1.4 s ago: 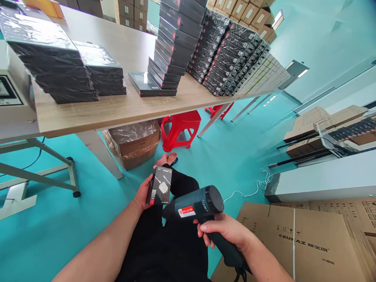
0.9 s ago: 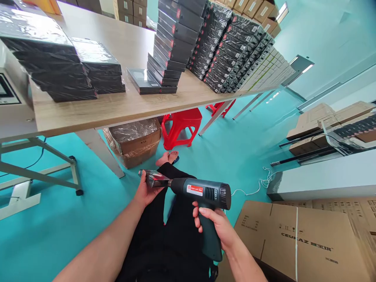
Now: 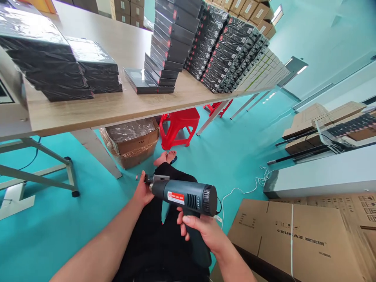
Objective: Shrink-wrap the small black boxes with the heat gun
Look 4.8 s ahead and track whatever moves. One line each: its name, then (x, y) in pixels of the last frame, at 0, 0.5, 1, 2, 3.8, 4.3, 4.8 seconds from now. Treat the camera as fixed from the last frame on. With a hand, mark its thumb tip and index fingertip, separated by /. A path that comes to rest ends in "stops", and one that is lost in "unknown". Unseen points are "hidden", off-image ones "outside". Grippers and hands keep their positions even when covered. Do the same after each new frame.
dark teal heat gun: (189, 201) (190, 195) (197, 194) (197, 198) (214, 196) (213, 189) (200, 207)
small black box in plastic film: (149, 179) (147, 180) (154, 178) (153, 180) (163, 189) (163, 189) (160, 185)
left hand: (148, 172)/(156, 176) (149, 174)/(155, 177) (145, 174)/(154, 176) (147, 177)/(153, 174) (159, 182)/(162, 178) (158, 182)/(161, 177) (155, 180)/(157, 178)
right hand: (189, 216)/(182, 209) (184, 209)/(179, 204) (195, 205)/(190, 200) (190, 212)/(185, 206) (209, 208)/(202, 201) (208, 198)/(201, 194) (201, 226)/(195, 221)

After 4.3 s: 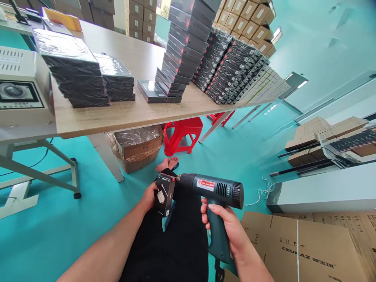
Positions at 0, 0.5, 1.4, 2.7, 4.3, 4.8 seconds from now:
dark teal heat gun: (215, 195) (201, 213) (200, 223) (191, 206) (198, 200) (207, 202)
small black box in plastic film: (164, 194) (161, 190) (155, 188) (160, 188) (156, 189) (157, 187)
left hand: (160, 186)/(162, 182) (156, 184)/(159, 183) (151, 177)/(157, 180) (157, 180)/(166, 182) (152, 179)/(163, 180) (148, 176)/(156, 179)
right hand: (210, 204)/(203, 200) (202, 231)/(196, 227) (199, 241)/(191, 233) (193, 222)/(185, 218) (200, 215)/(194, 211) (201, 216)/(195, 213)

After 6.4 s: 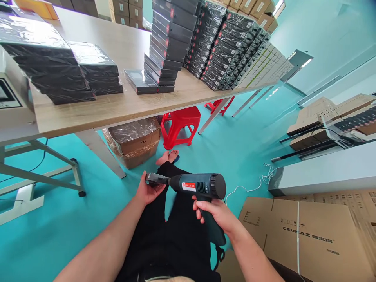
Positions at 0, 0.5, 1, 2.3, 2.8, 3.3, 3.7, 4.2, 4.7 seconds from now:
dark teal heat gun: (201, 191) (208, 190) (216, 201) (208, 180) (223, 184) (231, 214) (222, 209) (219, 212) (210, 196)
small black box in plastic film: (156, 180) (158, 179) (155, 177) (183, 194) (175, 186) (163, 175) (163, 176) (170, 176) (168, 179)
left hand: (148, 172)/(158, 177) (148, 174)/(152, 175) (151, 181)/(153, 176) (179, 192)/(186, 189) (171, 182)/(176, 184) (157, 169)/(163, 170) (157, 169)/(163, 170) (168, 177)/(167, 172) (166, 183)/(170, 175)
right hand: (202, 201)/(197, 198) (202, 198)/(197, 194) (215, 211)/(206, 207) (197, 189)/(197, 183) (214, 192)/(213, 187) (230, 227)/(220, 223) (218, 225)/(210, 220) (218, 228)/(209, 221) (212, 209)/(205, 204)

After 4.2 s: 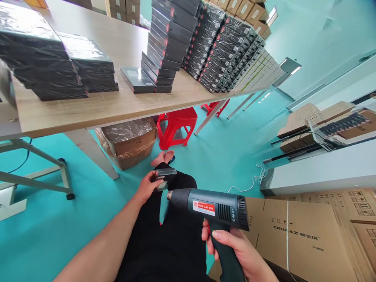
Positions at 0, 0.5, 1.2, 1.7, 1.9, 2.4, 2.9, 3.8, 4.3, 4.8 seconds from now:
dark teal heat gun: (215, 215) (207, 199) (218, 197) (218, 192) (203, 202) (210, 220) (228, 206) (222, 196) (203, 199) (204, 196)
small black box in plastic film: (165, 178) (163, 181) (168, 181) (160, 186) (154, 186) (147, 186) (165, 182) (169, 183) (161, 183) (163, 184)
left hand: (163, 180)/(162, 174) (161, 185)/(166, 177) (160, 186)/(165, 176) (154, 182)/(156, 179) (149, 179)/(151, 177) (141, 171)/(153, 173) (163, 184)/(166, 177) (160, 187)/(167, 179) stops
right hand: (214, 231)/(205, 224) (208, 212)/(201, 207) (217, 206)/(210, 204) (214, 203)/(207, 199) (205, 220)/(196, 212) (213, 239)/(202, 232) (227, 217)/(218, 213) (221, 208)/(213, 205) (204, 213)/(197, 207) (197, 212)/(191, 207)

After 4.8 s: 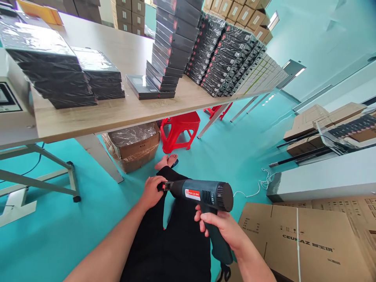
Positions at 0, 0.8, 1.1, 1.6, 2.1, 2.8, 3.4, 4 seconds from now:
dark teal heat gun: (204, 199) (200, 196) (190, 193) (205, 197) (193, 200) (208, 200) (203, 190) (190, 201)
small black box in plastic film: (164, 186) (162, 181) (156, 181) (158, 180) (150, 185) (150, 179) (153, 179) (143, 174)
left hand: (159, 189)/(166, 182) (155, 187)/(162, 178) (155, 186)/(160, 177) (152, 185)/(155, 177) (143, 183)/(145, 179) (140, 178)/(144, 175) (144, 178)/(148, 175) (133, 178)/(136, 174)
right hand: (197, 214)/(191, 210) (199, 209)/(193, 204) (191, 209)/(186, 203) (201, 208)/(195, 203) (195, 217)/(187, 211) (206, 210)/(198, 206) (201, 200)/(193, 195) (185, 217)/(178, 212)

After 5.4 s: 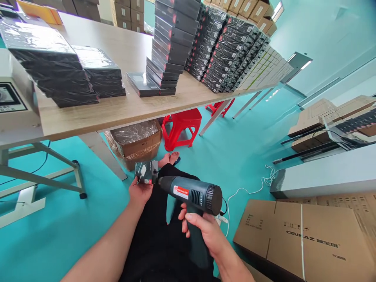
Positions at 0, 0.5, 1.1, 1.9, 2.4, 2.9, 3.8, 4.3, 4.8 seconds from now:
dark teal heat gun: (194, 199) (199, 196) (202, 191) (208, 186) (200, 195) (201, 193) (199, 192) (206, 201) (196, 189)
small black box in plastic film: (146, 172) (150, 173) (151, 174) (148, 188) (150, 185) (152, 180) (150, 180) (150, 180) (146, 179)
left hand: (139, 177)/(142, 172) (142, 177)/(145, 173) (142, 176)/(146, 172) (152, 172)/(164, 179) (140, 173)/(156, 173) (139, 175)/(149, 174) unknown
right hand: (191, 216)/(185, 209) (199, 214)/(191, 207) (198, 203)/(191, 197) (205, 196)/(199, 193) (205, 210)/(198, 206) (197, 206)/(190, 200) (197, 202)/(192, 197) (206, 214)/(199, 208) (192, 202)/(186, 196)

